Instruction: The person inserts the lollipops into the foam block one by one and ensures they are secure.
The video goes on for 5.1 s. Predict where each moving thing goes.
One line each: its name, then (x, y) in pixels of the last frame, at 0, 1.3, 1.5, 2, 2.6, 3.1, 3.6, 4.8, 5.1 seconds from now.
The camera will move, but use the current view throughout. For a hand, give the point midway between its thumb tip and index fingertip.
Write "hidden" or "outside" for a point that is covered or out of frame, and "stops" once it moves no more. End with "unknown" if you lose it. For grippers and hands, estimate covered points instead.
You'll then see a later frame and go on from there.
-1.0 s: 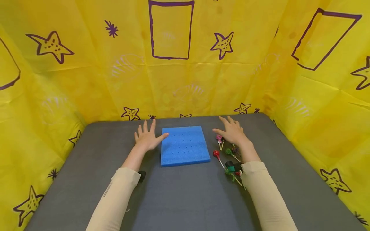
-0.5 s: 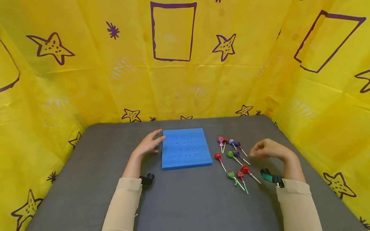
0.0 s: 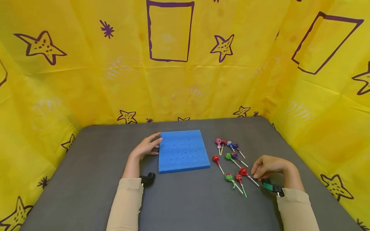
red lollipop with white stick: (245, 173) (245, 173) (246, 173) (241, 161) (223, 132) (204, 120) (189, 120) (174, 130) (174, 130)
left hand: (159, 137) (160, 145) stops
right hand: (253, 177) (251, 182) (252, 181) (246, 170) (224, 142) (202, 128) (186, 126) (171, 136) (171, 136)

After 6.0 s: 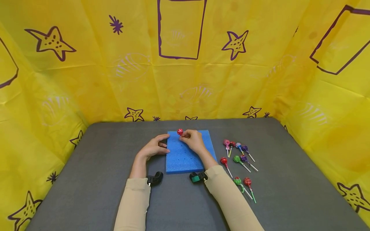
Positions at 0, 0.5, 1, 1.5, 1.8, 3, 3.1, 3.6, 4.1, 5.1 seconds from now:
right hand: (178, 138) (179, 139) (179, 138) (186, 137) (198, 132) (248, 151) (247, 156) (247, 173) (247, 181) (247, 184)

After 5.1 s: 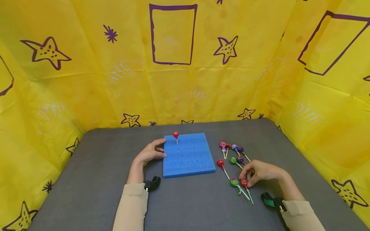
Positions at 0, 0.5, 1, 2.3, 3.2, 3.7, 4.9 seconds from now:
red lollipop with green stick: (245, 184) (244, 183) (245, 177) (233, 144) (214, 133) (202, 131) (187, 133)
right hand: (243, 185) (243, 184) (244, 178) (232, 145) (211, 133) (199, 130) (183, 132)

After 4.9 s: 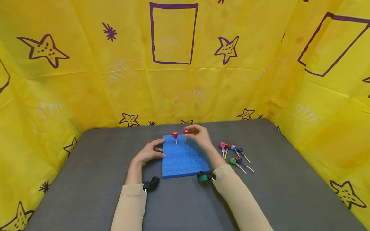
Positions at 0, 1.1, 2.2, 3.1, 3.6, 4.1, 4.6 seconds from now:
right hand: (183, 132) (181, 135) (182, 135) (195, 127) (207, 130) (220, 145) (229, 158)

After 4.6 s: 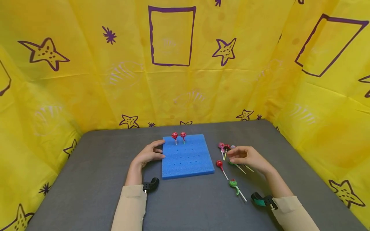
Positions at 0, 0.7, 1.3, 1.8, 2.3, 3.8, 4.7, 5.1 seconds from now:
green and red lollipop with white stick: (234, 184) (234, 184) (234, 184) (234, 184) (234, 186) (226, 166) (221, 150) (216, 144)
right hand: (228, 159) (231, 178) (231, 183) (231, 185) (231, 186) (223, 166) (218, 150) (214, 144)

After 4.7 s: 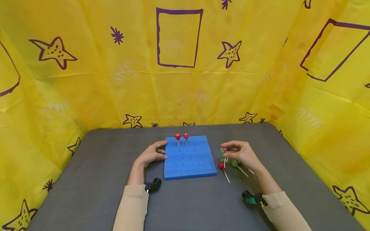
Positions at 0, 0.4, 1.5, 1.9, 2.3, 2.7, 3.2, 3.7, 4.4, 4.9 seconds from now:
green and red lollipop with white stick: (224, 152) (220, 145) (204, 138) (201, 135) (199, 135) (198, 136) (198, 135) (196, 136) stops
right hand: (221, 152) (217, 146) (201, 137) (197, 135) (195, 134) (194, 134) (194, 134) (193, 136) stops

